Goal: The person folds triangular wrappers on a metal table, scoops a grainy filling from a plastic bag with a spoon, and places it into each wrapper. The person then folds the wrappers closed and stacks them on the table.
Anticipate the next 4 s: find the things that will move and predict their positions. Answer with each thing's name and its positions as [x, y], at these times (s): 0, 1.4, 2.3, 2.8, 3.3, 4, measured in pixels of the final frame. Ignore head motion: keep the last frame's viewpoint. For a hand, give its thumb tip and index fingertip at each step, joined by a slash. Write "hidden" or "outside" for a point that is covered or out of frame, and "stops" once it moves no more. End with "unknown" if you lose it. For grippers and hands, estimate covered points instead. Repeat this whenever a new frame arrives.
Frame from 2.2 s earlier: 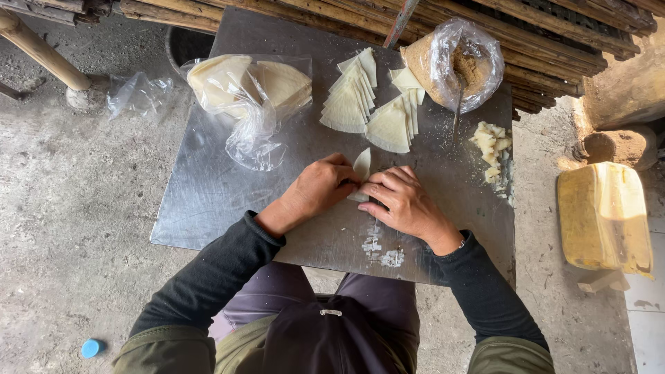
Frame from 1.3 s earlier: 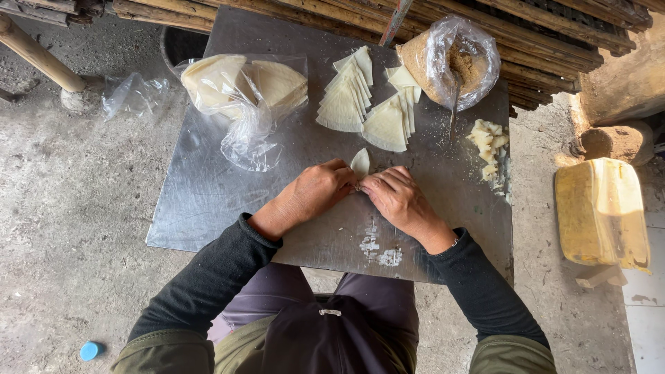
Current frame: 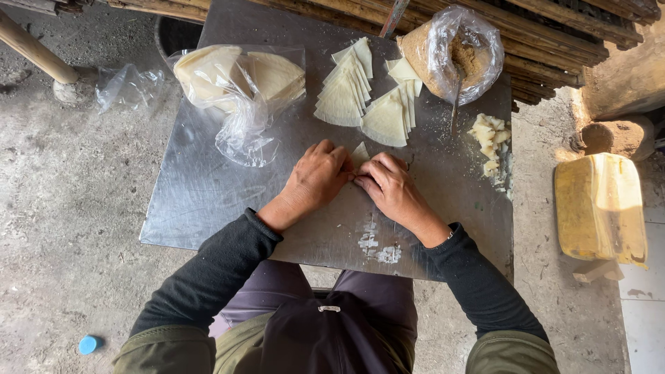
triangular pastry wrapper: [359, 162] [360, 157] [358, 170] [358, 160] [373, 300] hidden
left hand: [348, 175]/[344, 166] [350, 161]/[345, 157] [345, 171]/[345, 163] [347, 162]/[347, 154] [328, 134]/[327, 128] [327, 139]/[322, 125]
right hand: [359, 180]/[363, 174] [364, 168]/[367, 164] [359, 198]/[363, 173] [360, 170]/[362, 147] [384, 306]/[379, 295] [332, 315]/[327, 301]

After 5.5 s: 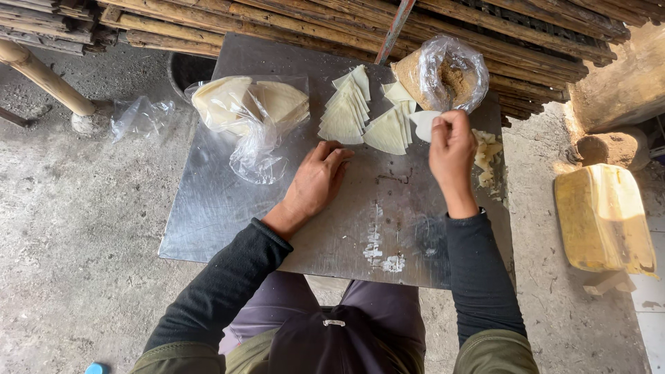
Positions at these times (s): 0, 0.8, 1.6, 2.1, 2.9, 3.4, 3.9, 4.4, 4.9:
triangular pastry wrapper: [426, 125] [363, 175] [362, 170] [361, 176] [359, 178] [360, 178] [358, 177] stops
metal spoon: [451, 104] [451, 104] [451, 104] [451, 104] [465, 102] [474, 103] [474, 103] [491, 106] [403, 178]
left hand: [344, 164]/[349, 152] [349, 176]/[346, 161] [346, 179]/[344, 165] [339, 182]/[346, 168] [343, 176]/[344, 159] [339, 184]/[342, 164] [335, 181]/[339, 166] [334, 182]/[335, 166] [329, 180]/[332, 166]
right hand: [439, 120]/[439, 124] [458, 112]/[456, 108] [389, 157]/[379, 146] [464, 132]/[460, 120] [463, 111]/[465, 100] [479, 109]/[477, 105] [491, 109]/[484, 107] [517, 117]/[514, 113] [433, 182]/[426, 176]

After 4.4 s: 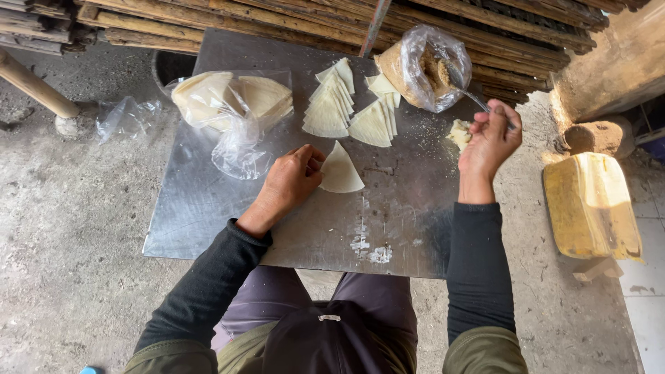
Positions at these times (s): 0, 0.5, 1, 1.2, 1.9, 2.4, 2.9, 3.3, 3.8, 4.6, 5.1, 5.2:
metal spoon: [471, 97] [385, 169] [366, 182] [365, 184] [433, 95] [422, 107] stops
left hand: [318, 175]/[319, 159] [314, 173]/[316, 159] [313, 172]/[316, 159] [314, 167]/[316, 157] [319, 171]/[323, 159] [323, 178]/[325, 162] [329, 178]/[330, 164] [332, 180]/[333, 172] [332, 179]/[334, 169] [335, 176]/[330, 168] [332, 180]/[330, 176] [333, 180]/[329, 175]
right hand: [498, 108]/[495, 104] [416, 173]/[410, 168] [394, 196]/[389, 187] [393, 199]/[387, 190] [438, 123]/[436, 101] [369, 186]/[371, 168] [348, 183]/[348, 175] [341, 189]/[340, 181] [342, 192]/[343, 178] [344, 189]/[346, 182] stops

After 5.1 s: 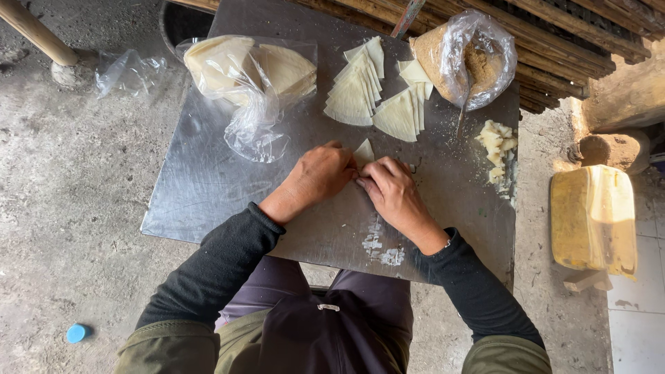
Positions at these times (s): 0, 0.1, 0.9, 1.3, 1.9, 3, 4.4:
left hand: [350, 170]/[348, 166] [352, 171]/[348, 165] [353, 160]/[347, 155] [357, 161]/[351, 153] [354, 156]/[356, 147] [345, 157]/[355, 144] [337, 136]/[337, 126]
right hand: [361, 181]/[366, 177] [361, 178]/[366, 174] [365, 171]/[369, 158] [371, 163]/[372, 154] [373, 162]/[373, 152] [367, 163]/[369, 148] [375, 245]/[368, 231]

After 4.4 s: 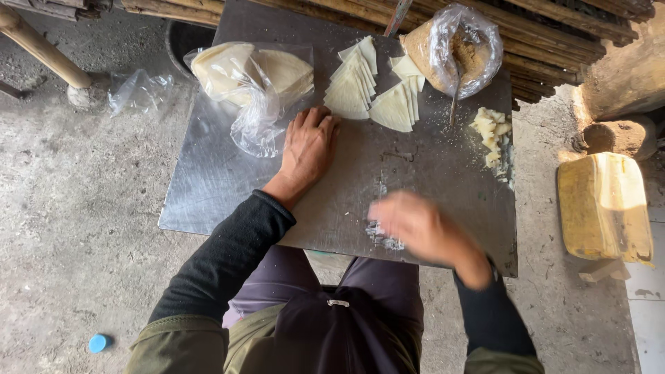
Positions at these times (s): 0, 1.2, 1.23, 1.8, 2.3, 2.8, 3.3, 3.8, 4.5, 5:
triangular pastry wrapper: [392, 110] [393, 103] [395, 103] [423, 102] [369, 143] [370, 154] stops
metal spoon: [455, 96] [455, 96] [455, 96] [455, 96] [455, 96] [455, 96] [481, 75] [497, 80] [428, 140] [404, 162]
left hand: [337, 129]/[335, 119] [341, 137]/[339, 120] [341, 137]/[339, 120] [345, 137]/[347, 124] [350, 151]/[347, 139] [348, 158]/[344, 148] [349, 159]/[344, 149] [350, 159]/[345, 149] [349, 158]/[344, 148] [345, 156]/[344, 147]
right hand: [379, 228]/[371, 215] [397, 103]/[398, 105] [401, 102]/[401, 105] [428, 105]/[426, 105] [363, 171]/[360, 164] [444, 128]/[453, 94] [485, 88]/[485, 79] [511, 87]/[505, 80] [461, 150]/[452, 145] [431, 186]/[422, 176]

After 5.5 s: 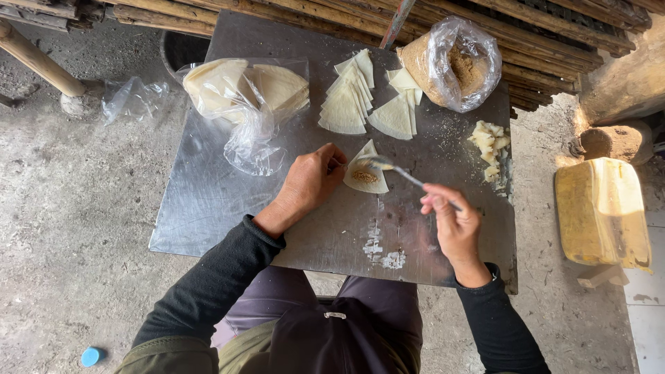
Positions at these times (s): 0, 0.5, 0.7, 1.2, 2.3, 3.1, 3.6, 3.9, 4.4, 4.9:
metal spoon: [409, 178] [474, 87] [452, 100] stops
left hand: [341, 167]/[340, 159] [342, 167]/[341, 158] [342, 169]/[343, 158] [350, 172]/[349, 161] [351, 180]/[355, 172] [352, 192]/[357, 174] [358, 175]/[352, 167] stops
right hand: [436, 198]/[426, 189] [481, 104]/[481, 88] [442, 119]/[470, 84] [388, 193]/[382, 182] [364, 186]/[366, 176] [368, 183]/[368, 175] [369, 180]/[370, 173] [364, 188]/[366, 178] [365, 182]/[370, 178] [364, 183]/[367, 170]

